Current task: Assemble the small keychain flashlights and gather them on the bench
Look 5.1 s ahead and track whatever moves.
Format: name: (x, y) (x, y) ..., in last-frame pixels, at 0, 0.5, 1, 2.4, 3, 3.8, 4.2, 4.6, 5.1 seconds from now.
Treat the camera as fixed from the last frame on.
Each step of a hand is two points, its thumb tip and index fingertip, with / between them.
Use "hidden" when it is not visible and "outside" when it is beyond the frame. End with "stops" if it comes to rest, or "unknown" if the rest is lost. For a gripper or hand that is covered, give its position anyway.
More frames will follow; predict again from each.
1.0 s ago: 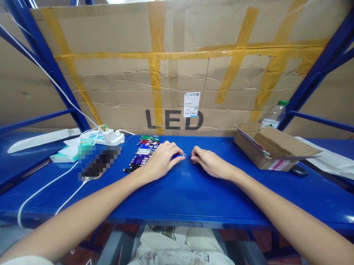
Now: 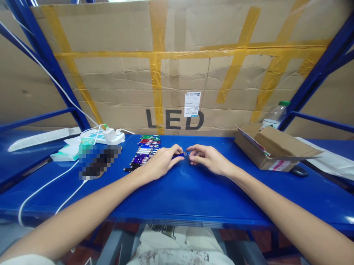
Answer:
small blue keychain flashlight: (179, 155) (180, 156) (181, 157) (178, 158) (167, 150) hidden hidden hidden hidden
small metal keychain clip: (188, 154) (188, 154) (188, 156) (189, 155) (176, 153) hidden hidden hidden hidden
left hand: (183, 158)/(183, 154) (184, 159)/(185, 157) (185, 161)/(186, 158) (182, 160)/(184, 157) (169, 151)/(169, 150) (144, 141)/(147, 143) (145, 142)/(148, 144) stops
right hand: (189, 158)/(186, 153) (189, 158)/(188, 155) (190, 158)/(188, 156) (194, 148)/(192, 152) (192, 153)/(191, 156) (191, 156)/(190, 156) stops

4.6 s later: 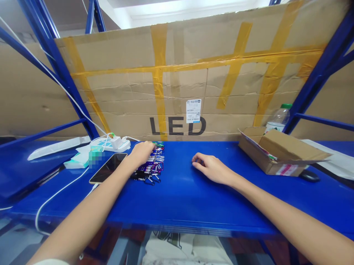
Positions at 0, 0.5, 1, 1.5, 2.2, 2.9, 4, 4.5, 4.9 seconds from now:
left hand: (150, 150)/(152, 152) (151, 149)/(153, 152) (157, 145)/(157, 142) (160, 148)/(158, 143) (157, 146)/(156, 142) (158, 145)/(156, 141) stops

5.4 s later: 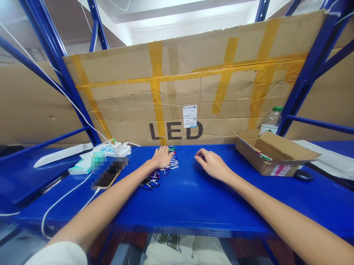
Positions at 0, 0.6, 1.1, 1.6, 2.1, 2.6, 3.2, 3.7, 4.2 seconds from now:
bunch of green, red, blue and silver flashlights: (169, 157) (192, 159) (209, 156) (226, 155) stops
bunch of purple and black flashlights: (150, 179) (150, 179) (150, 179) (150, 179) (152, 178) (153, 177) (157, 178) (160, 180) (163, 182)
left hand: (173, 151)/(169, 146) (195, 153)/(189, 147) (213, 151)/(204, 145) (229, 149)/(219, 142) (221, 142)/(213, 138) (154, 190)/(152, 164) (164, 191)/(158, 164) (164, 193)/(163, 164) (165, 183)/(166, 167)
right hand: (196, 156)/(196, 158) (231, 130)/(224, 129) (232, 174)/(239, 183) (241, 179)/(246, 188) (241, 179)/(244, 188) (237, 180)/(242, 189) stops

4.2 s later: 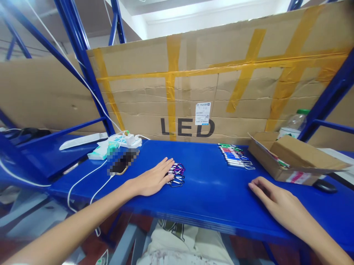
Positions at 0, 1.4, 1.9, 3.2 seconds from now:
bunch of purple and black flashlights: (173, 174) (224, 185) (237, 182) (253, 178)
left hand: (174, 175)/(175, 161) (193, 153)/(188, 146) (190, 158)/(184, 152) (177, 150)/(175, 153)
right hand: (248, 184)/(251, 190) (202, 191)/(207, 169) (225, 190)/(223, 168) (199, 161)/(201, 162)

